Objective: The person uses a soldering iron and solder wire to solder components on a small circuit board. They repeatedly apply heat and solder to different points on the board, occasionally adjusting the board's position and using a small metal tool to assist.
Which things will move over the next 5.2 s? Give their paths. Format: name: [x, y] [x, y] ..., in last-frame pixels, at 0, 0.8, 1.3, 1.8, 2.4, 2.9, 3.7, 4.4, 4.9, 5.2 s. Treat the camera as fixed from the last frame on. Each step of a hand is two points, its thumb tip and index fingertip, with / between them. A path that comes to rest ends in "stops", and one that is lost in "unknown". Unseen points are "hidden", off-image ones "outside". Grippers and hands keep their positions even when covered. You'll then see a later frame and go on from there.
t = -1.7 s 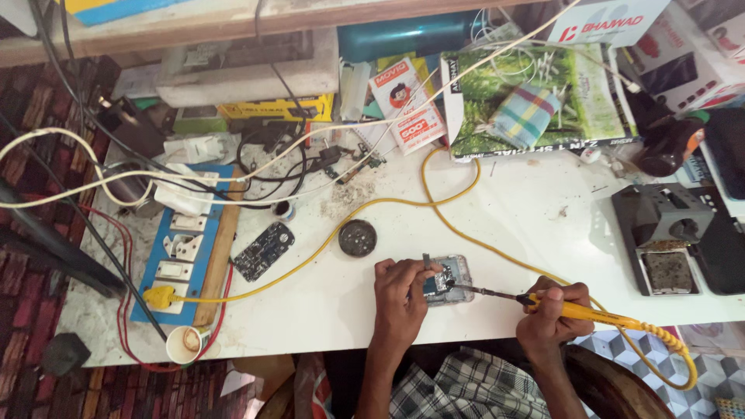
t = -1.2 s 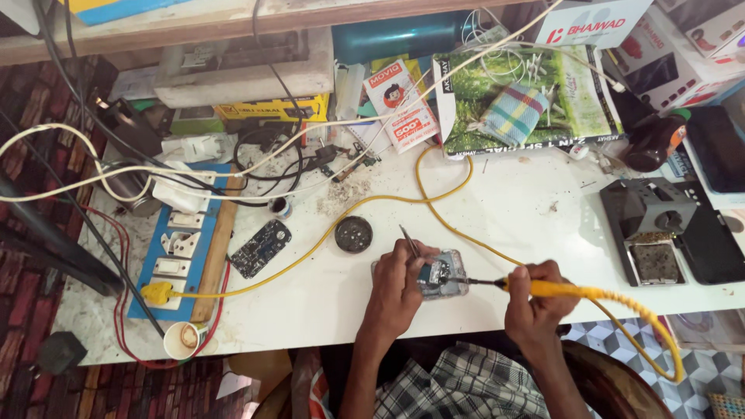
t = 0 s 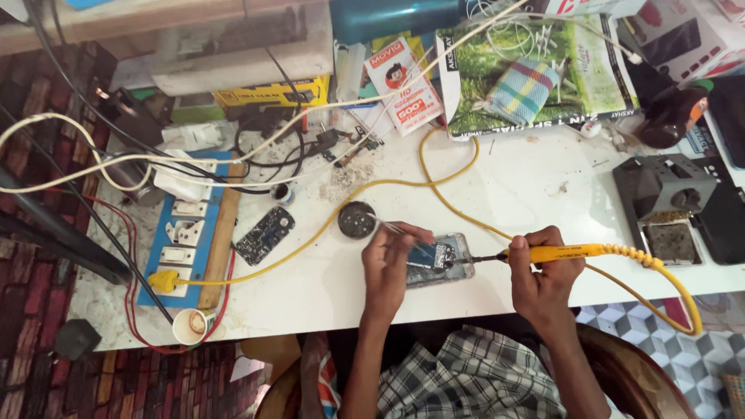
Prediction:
yellow soldering iron: [539, 254] [540, 264] [537, 266] [547, 266] [561, 263] [555, 265] [555, 270] [567, 257] [561, 226] [568, 223]
opened phone with blue circuit board: [433, 260] [431, 264] [421, 263] [429, 253] [429, 246] [429, 246] [431, 251] [441, 247] [440, 250] [447, 250]
metal tweezers: [393, 229] [411, 253] [415, 261] [415, 261] [415, 261] [415, 261] [387, 248] [409, 244] [386, 217] [404, 213]
left hand: [411, 234]/[416, 231] [400, 265]/[392, 258] [407, 285]/[389, 271] [404, 274]/[398, 254] [374, 312]/[395, 307] [372, 345]/[392, 337] [407, 269]/[383, 262] [406, 263]/[409, 259] [386, 224]/[409, 232] [403, 222]/[422, 224]
right hand: [518, 236]/[523, 251] [517, 246]/[526, 259] [517, 244]/[524, 260] [531, 244]/[535, 260] [548, 242]/[545, 254] [542, 246]/[541, 258] [541, 249]/[542, 263] [566, 238]/[557, 251] [559, 204]/[549, 221] [565, 201]/[555, 217]

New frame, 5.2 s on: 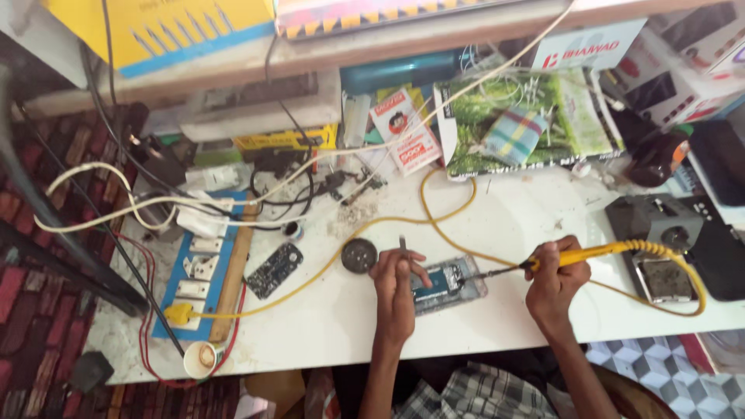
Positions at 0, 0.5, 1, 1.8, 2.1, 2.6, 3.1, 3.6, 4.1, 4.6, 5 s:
yellow soldering iron: [556, 260] [563, 271] [556, 270] [553, 280] [558, 283] [557, 282] [564, 275] [565, 273] [567, 270] [562, 274] [560, 269]
opened phone with blue circuit board: [442, 285] [440, 287] [437, 282] [435, 277] [442, 276] [434, 280] [442, 266] [444, 267] [446, 268] [441, 269] [441, 264]
metal tweezers: [404, 250] [394, 272] [391, 276] [400, 247] [406, 264] [366, 282] [368, 253] [402, 237] [393, 229] [393, 245] [413, 249]
left hand: [402, 258]/[420, 260] [392, 270]/[403, 269] [390, 272]/[402, 273] [400, 259]/[416, 248] [406, 268]/[420, 262] [365, 282]/[377, 280] [372, 254]/[383, 251] [404, 236]/[419, 235] [396, 234]/[412, 232] [391, 240]/[406, 236] [410, 243]/[427, 242]
right hand: [551, 239]/[544, 253] [560, 249]/[553, 265] [554, 248]/[548, 263] [554, 259]/[552, 274] [559, 262]/[554, 275] [558, 261]/[556, 274] [567, 254]/[561, 268] [568, 253]/[562, 267] [568, 250]/[557, 264] [562, 254]/[557, 267] [560, 251]/[555, 265]

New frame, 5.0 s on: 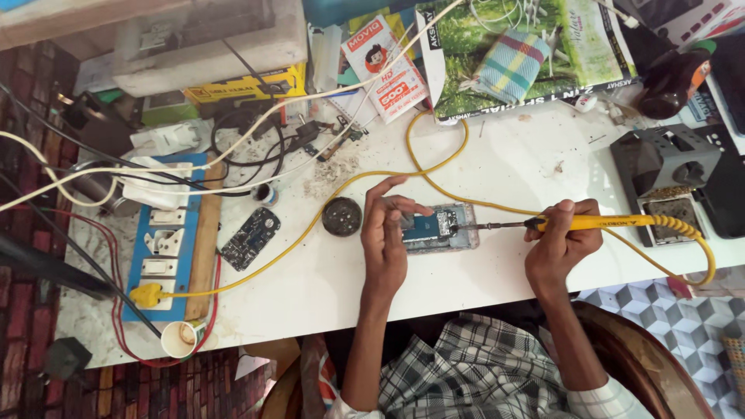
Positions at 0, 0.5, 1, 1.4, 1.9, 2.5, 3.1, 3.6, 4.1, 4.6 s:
yellow soldering iron: [566, 222] [564, 221] [577, 223] [573, 211] [589, 224] [583, 221] [578, 214] [594, 223] [578, 214] [570, 215]
metal tweezers: [398, 211] [411, 219] [392, 221] [391, 222] [396, 225] [392, 222] [385, 217] [393, 211] [399, 216] [400, 217]
left hand: [394, 206]/[414, 203] [409, 212]/[424, 217] [394, 233]/[406, 222] [389, 232]/[402, 223] [393, 226]/[407, 222] [400, 228]/[405, 225] [394, 229]/[393, 212] [397, 225]/[390, 178] [401, 228]/[414, 204] [397, 237]/[417, 209]
right hand: [567, 202]/[560, 218] [566, 201]/[558, 215] [591, 203]/[578, 215] [577, 203]/[567, 204] [593, 213]/[588, 211] [588, 207]/[574, 211] [574, 203]/[567, 204] [611, 206]/[576, 214] [585, 196]/[562, 207] [569, 199]/[552, 211]

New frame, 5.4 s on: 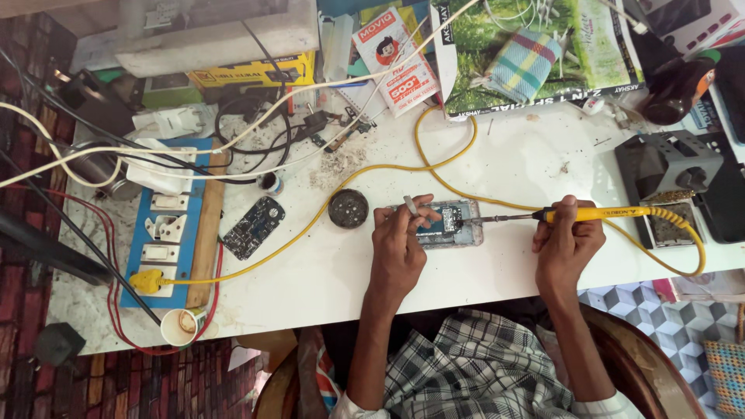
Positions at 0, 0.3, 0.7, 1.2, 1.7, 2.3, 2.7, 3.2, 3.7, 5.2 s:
right hand: [571, 197]/[557, 212] [572, 194]/[554, 210] [568, 188]/[552, 206] [571, 184]/[554, 209] [581, 192]/[559, 209] [579, 190]/[561, 208] [579, 187]/[560, 205] [582, 191]/[561, 206] [576, 188]/[559, 206] [584, 206]/[565, 217]

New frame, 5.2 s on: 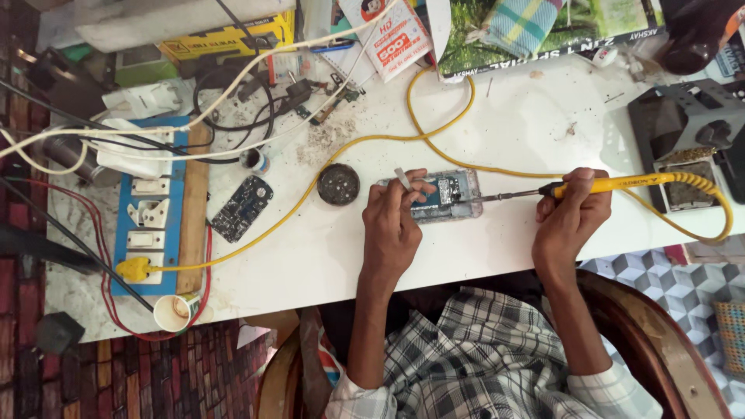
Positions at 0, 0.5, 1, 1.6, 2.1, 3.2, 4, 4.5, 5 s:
yellow soldering iron: [582, 186] [592, 189] [588, 180] [589, 176] [580, 174] [576, 179] [568, 174] [575, 177] [572, 179]
left hand: [402, 208]/[420, 186] [410, 196]/[420, 188] [416, 185]/[417, 164] [409, 187]/[421, 186] [407, 188]/[417, 182] [403, 196]/[416, 188] stops
right hand: [590, 170]/[569, 183] [608, 168]/[580, 194] [598, 161]/[576, 176] [599, 157]/[575, 178] [584, 157]/[569, 176] [582, 159]/[566, 179] [570, 153]/[555, 179] [581, 159]/[561, 181] [577, 158]/[561, 184]

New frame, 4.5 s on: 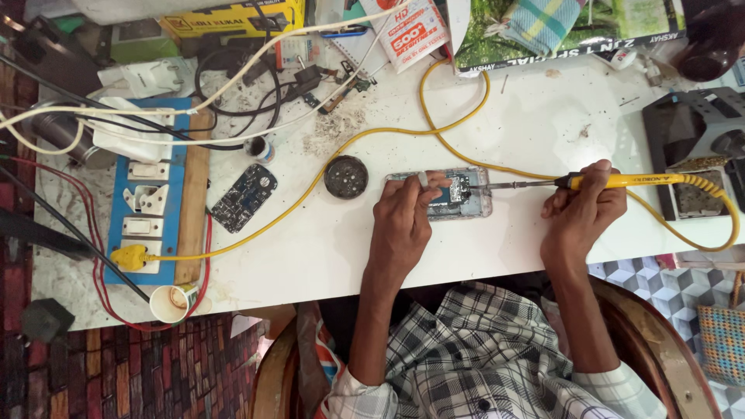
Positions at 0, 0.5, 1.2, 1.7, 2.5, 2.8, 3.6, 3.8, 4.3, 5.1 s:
yellow soldering iron: [598, 182] [595, 184] [591, 181] [600, 190] [599, 187] [615, 192] [602, 185] [598, 188] [597, 186] [596, 180]
right hand: [607, 163]/[583, 184] [603, 162]/[583, 188] [601, 162]/[580, 184] [605, 172]/[589, 188] [601, 172]/[588, 183] [630, 176]/[607, 182] [607, 169]/[593, 181] [602, 171]/[587, 181] [599, 170]/[588, 176] [599, 162]/[587, 174]

